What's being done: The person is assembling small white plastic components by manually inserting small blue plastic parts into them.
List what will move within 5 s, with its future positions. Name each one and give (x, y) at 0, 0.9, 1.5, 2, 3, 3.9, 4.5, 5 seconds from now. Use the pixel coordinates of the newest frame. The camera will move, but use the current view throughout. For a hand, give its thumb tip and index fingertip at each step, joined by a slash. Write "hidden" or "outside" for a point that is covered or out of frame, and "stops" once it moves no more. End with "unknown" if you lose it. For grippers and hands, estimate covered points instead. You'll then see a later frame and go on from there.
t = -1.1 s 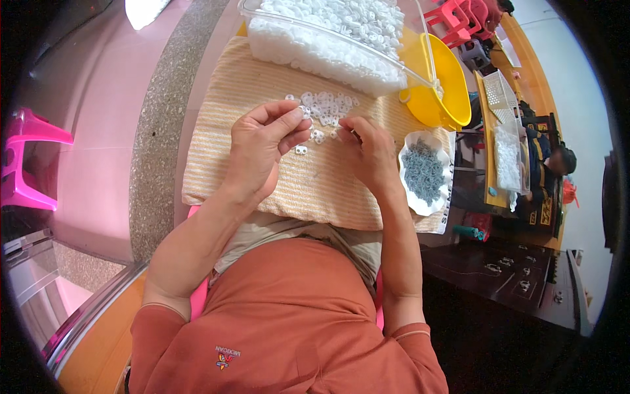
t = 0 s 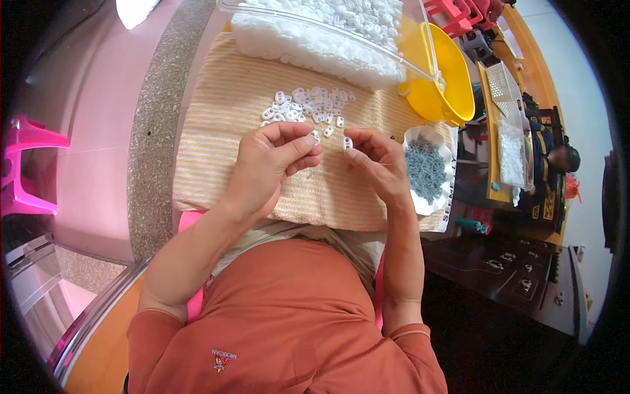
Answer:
small white plastic insert: (316, 137) (324, 155) (325, 157) (326, 158) (326, 160) (332, 160) hidden hidden
white oval plastic shell: (348, 144) (339, 152) (339, 155) (337, 158) hidden (338, 161) (338, 166) (338, 169)
left hand: (308, 138)/(309, 131) (319, 157)/(322, 150) (322, 157)/(324, 151) unknown
right hand: (348, 151)/(346, 134) (343, 162)/(337, 143) stops

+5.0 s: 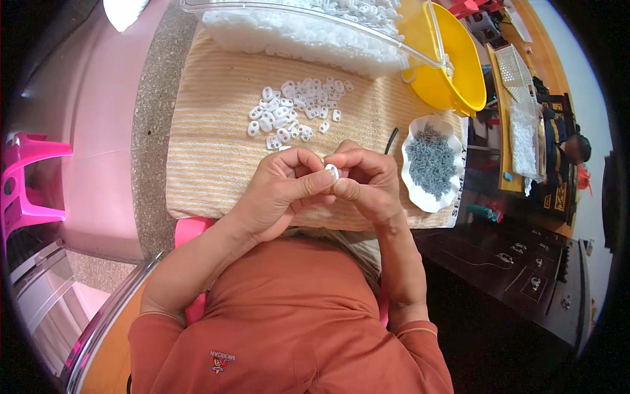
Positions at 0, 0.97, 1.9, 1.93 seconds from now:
white oval plastic shell: (332, 172) (458, 129) hidden hidden
left hand: (327, 173)/(322, 173) (321, 161)/(322, 159) (297, 137)/(298, 136) (291, 132)/(291, 132)
right hand: (335, 189)/(328, 162) (460, 137)/(463, 129) (408, 113)/(413, 98) (391, 118)/(395, 103)

